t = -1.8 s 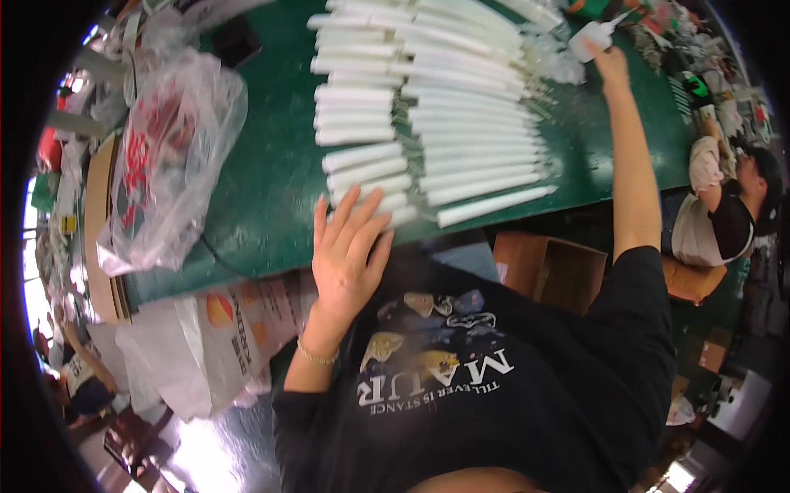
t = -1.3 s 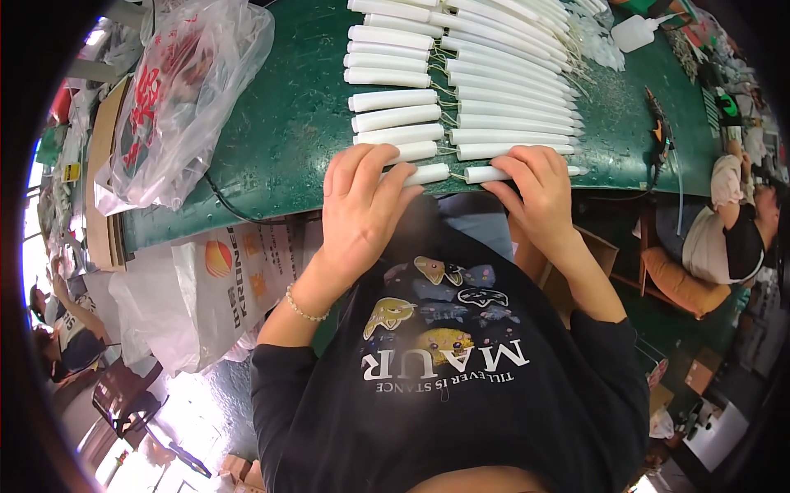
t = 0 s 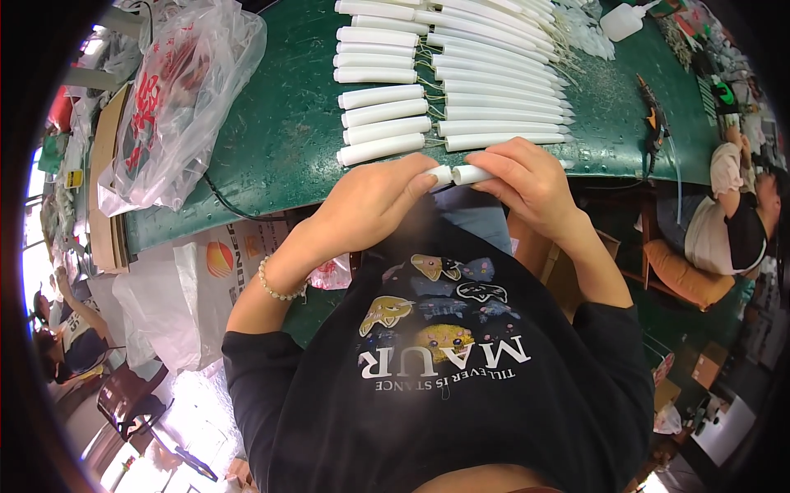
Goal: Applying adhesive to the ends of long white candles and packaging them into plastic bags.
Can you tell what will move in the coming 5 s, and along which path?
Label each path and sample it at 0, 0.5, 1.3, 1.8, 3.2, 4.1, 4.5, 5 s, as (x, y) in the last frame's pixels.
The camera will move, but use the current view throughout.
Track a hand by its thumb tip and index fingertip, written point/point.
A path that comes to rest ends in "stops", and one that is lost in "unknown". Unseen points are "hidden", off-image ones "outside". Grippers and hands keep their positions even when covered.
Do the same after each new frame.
white two-piece taper candle: (465, 174) (464, 173) (455, 176) (438, 177) (278, 124) stops
white two-piece taper candle: (456, 143) (456, 143) (456, 143) (456, 143) (458, 148) (458, 163) stops
left hand: (434, 182)/(428, 176) (439, 186)/(430, 178) (442, 196)/(419, 181) (414, 205)/(401, 184) (422, 162)/(409, 151) (433, 163)/(421, 169) (432, 166)/(421, 173) (431, 169)/(417, 169)
right hand: (479, 185)/(473, 156) (479, 185)/(471, 158) (474, 189)/(464, 164) (463, 183)/(442, 153) (476, 155)/(481, 135) (470, 175)/(463, 146) stops

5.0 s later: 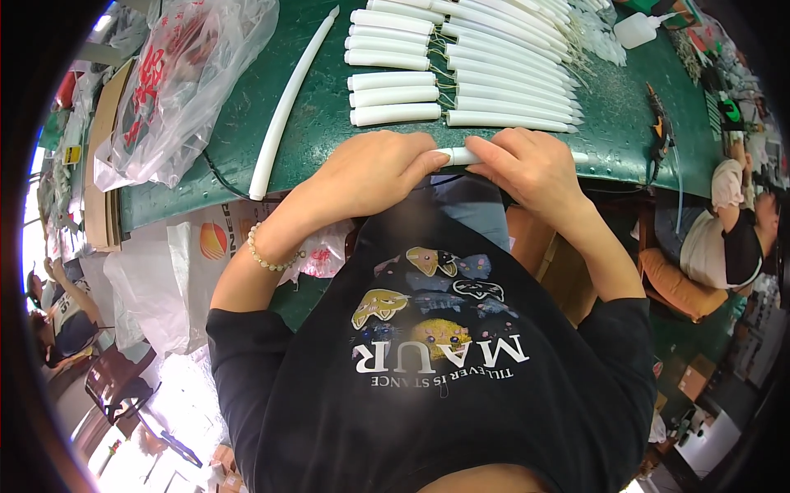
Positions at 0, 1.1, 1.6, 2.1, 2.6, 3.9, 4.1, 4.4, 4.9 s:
white two-piece taper candle: (462, 155) (453, 163) (438, 165) (253, 96) (238, 101) stops
white two-piece taper candle: (457, 118) (457, 118) (457, 118) (457, 118) (459, 121) (459, 147) (457, 153) (455, 150) (445, 152)
left hand: (438, 158)/(423, 158) (441, 179)/(421, 163) (419, 184)/(402, 166) (239, 140)/(232, 128) (410, 131)/(407, 107) (428, 153)/(414, 146) (435, 169)/(417, 152) (438, 168)/(415, 154) (423, 175)/(405, 159)
right hand: (482, 167)/(473, 142) (474, 181)/(466, 153) (468, 171)/(457, 144) (486, 124)/(487, 97) (478, 132)/(488, 112) (478, 157)/(473, 132) (474, 161)/(471, 136) (471, 164)/(467, 138) (464, 158)/(456, 128)

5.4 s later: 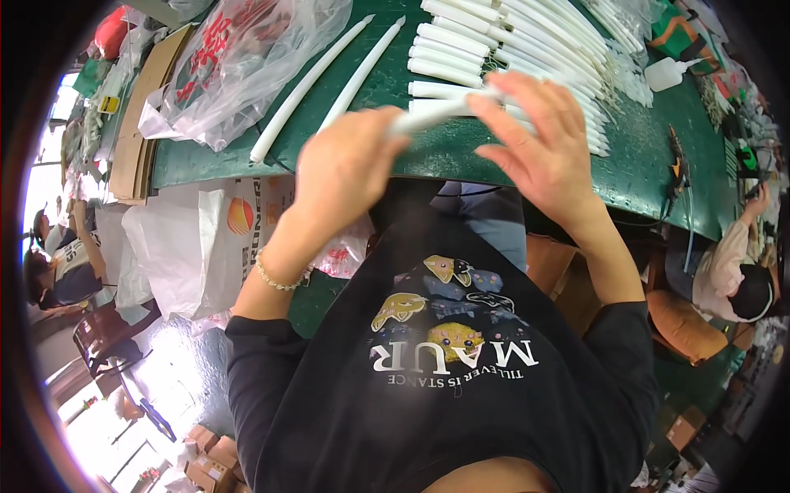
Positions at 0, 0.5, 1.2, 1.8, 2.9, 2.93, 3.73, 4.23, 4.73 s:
white two-piece taper candle: (432, 113) (336, 77) (359, 92) stops
white two-piece taper candle: (509, 122) (509, 122) (514, 129) (516, 133) (514, 149) (513, 150) (507, 163) stops
left hand: (402, 139)/(397, 115) (340, 104)/(340, 87) (465, 132)/(462, 126) (479, 139)/(470, 134) (491, 163)/(491, 138) (491, 162)/(494, 139) (483, 169)/(474, 160) stops
right hand: (488, 149)/(472, 111) (526, 139)/(535, 122) (522, 143)/(531, 128) (527, 147)/(534, 131) (523, 164)/(529, 144) (522, 165)/(529, 145) (518, 177)/(516, 149) (519, 177)/(512, 153) (519, 170)/(513, 145)

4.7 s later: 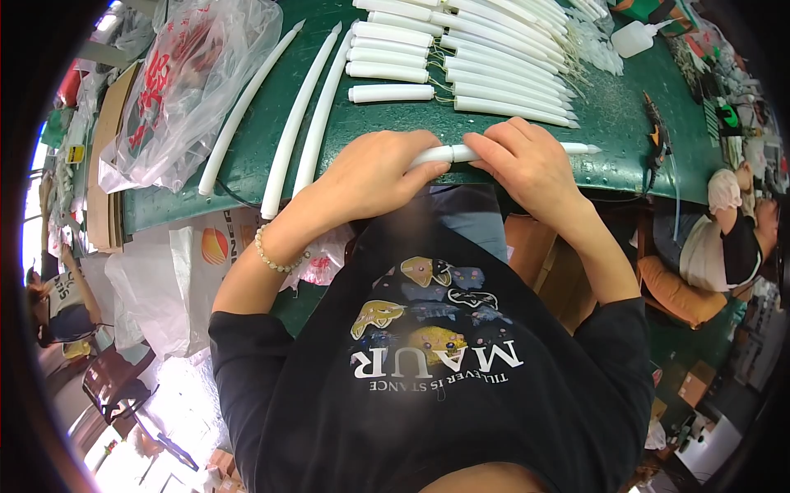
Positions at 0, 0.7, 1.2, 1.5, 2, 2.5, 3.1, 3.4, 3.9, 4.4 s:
white two-piece taper candle: (463, 153) (460, 161) (454, 161) (452, 137) (416, 138) (260, 120) (260, 109) stops
white two-piece taper candle: (463, 104) (463, 104) (463, 104) (463, 104) (463, 104) (463, 104) (465, 108) (468, 109) (474, 118) (475, 129)
left hand: (441, 168)/(430, 155) (441, 173)/(423, 159) (441, 178)/(427, 161) (434, 163)/(413, 146) (379, 167)/(367, 146) (265, 149)/(254, 130) (367, 122)/(370, 94) (403, 111)/(404, 97) (428, 132)/(424, 116) (439, 138)/(442, 137)
right hand: (482, 164)/(471, 139) (477, 168)/(463, 144) (476, 169)/(460, 144) (471, 147)/(461, 121) (440, 146)/(412, 120) (493, 114)/(498, 95) (490, 117)/(497, 101) (490, 118)/(497, 102) (496, 130)/(501, 112) (500, 144)/(500, 123)

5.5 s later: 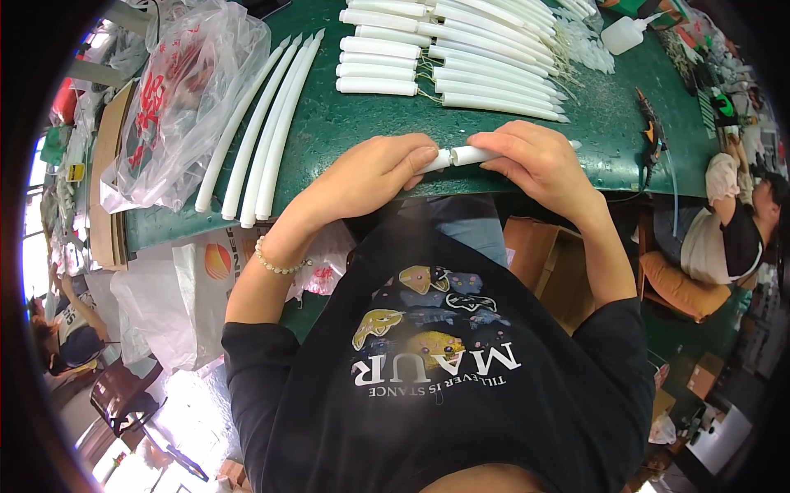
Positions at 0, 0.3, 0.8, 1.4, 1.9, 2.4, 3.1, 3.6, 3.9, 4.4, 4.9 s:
white two-piece taper candle: (463, 155) (460, 154) (455, 161) (450, 155) (443, 174) (404, 167) (249, 131) stops
bunch of five unjoined white candles: (442, 74) (442, 74) (442, 74) (442, 74) (442, 74) (442, 74) (442, 74) (443, 76) (446, 78) (442, 82) (436, 99)
left hand: (431, 149)/(430, 164) (435, 163)/(429, 161) (439, 177)/(424, 166) (435, 173)/(418, 159) (416, 196)/(408, 176) (388, 186)/(373, 173) (244, 152)/(240, 139) (404, 83)/(376, 44) (396, 75)/(377, 47) (379, 64)/(374, 51) (380, 74)/(377, 61)
right hand: (492, 164)/(476, 139) (490, 163)/(469, 138) (477, 167)/(468, 148) (470, 166)/(459, 142) (468, 180)/(453, 155) (433, 166)/(406, 144) (487, 106)/(486, 77) (472, 106)/(488, 61) (468, 96)/(477, 56) (469, 76)/(475, 56) (458, 85)/(467, 69)

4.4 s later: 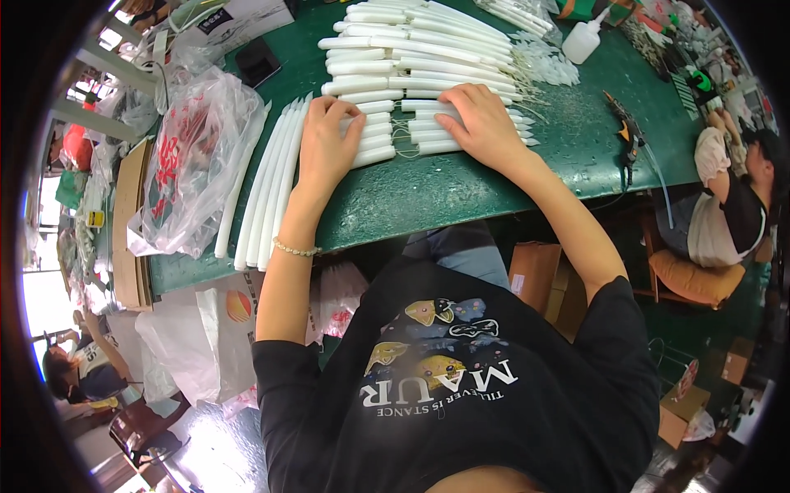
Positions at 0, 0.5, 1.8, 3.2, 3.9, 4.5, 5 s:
white squeeze glue bottle: (581, 42) (581, 42) (594, 114) (536, 243) (532, 256) stops
bunch of five unjoined white candles: (417, 127) (415, 143) (434, 158) stops
left hand: (360, 118)/(355, 107) (362, 128)/(358, 115) (354, 160)/(350, 142) (392, 197)/(392, 185) stops
right hand: (440, 117)/(444, 97) (432, 127)/(438, 111) (602, 113)/(589, 89) (532, 264)/(562, 230) (526, 279)/(567, 240) stops

